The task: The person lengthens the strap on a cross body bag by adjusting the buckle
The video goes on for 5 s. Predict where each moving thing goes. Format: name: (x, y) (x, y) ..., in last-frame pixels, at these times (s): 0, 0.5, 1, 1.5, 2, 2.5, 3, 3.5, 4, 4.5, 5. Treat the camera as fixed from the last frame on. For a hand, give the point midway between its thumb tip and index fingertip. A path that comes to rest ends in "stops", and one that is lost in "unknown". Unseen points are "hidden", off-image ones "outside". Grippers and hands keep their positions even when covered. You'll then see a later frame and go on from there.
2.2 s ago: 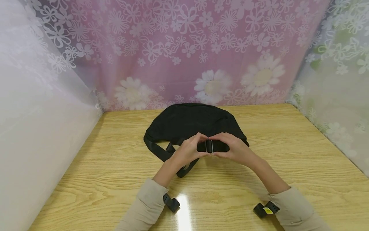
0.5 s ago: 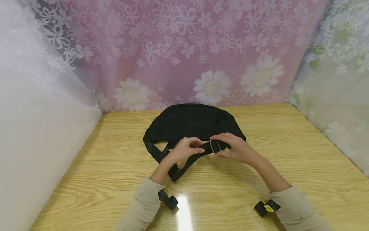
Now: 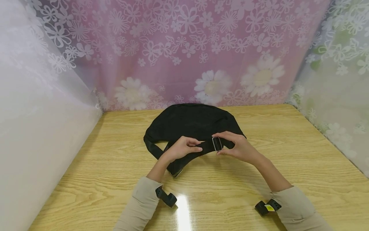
left hand: (206, 147) (209, 148) (208, 146) (207, 147) (208, 145) (209, 145) (207, 146) (212, 144) (213, 144) (215, 146) (214, 148)

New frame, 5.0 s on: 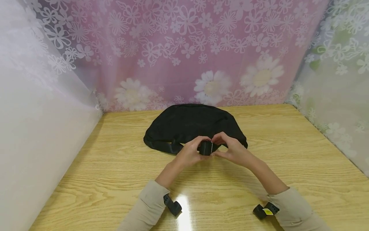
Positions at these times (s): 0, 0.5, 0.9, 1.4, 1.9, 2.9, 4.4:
left hand: (213, 148) (212, 149) (212, 149) (209, 145) (205, 142) (201, 140) (208, 222)
right hand: (217, 147) (220, 147) (222, 147) (227, 144) (232, 143) (239, 140) (232, 157)

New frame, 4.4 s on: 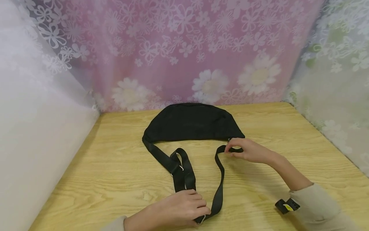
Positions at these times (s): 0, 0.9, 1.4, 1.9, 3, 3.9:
left hand: (208, 221) (190, 226) (169, 169) (151, 164) (156, 166) (176, 208)
right hand: (231, 156) (261, 153) (231, 183) (244, 194) (223, 198) unknown

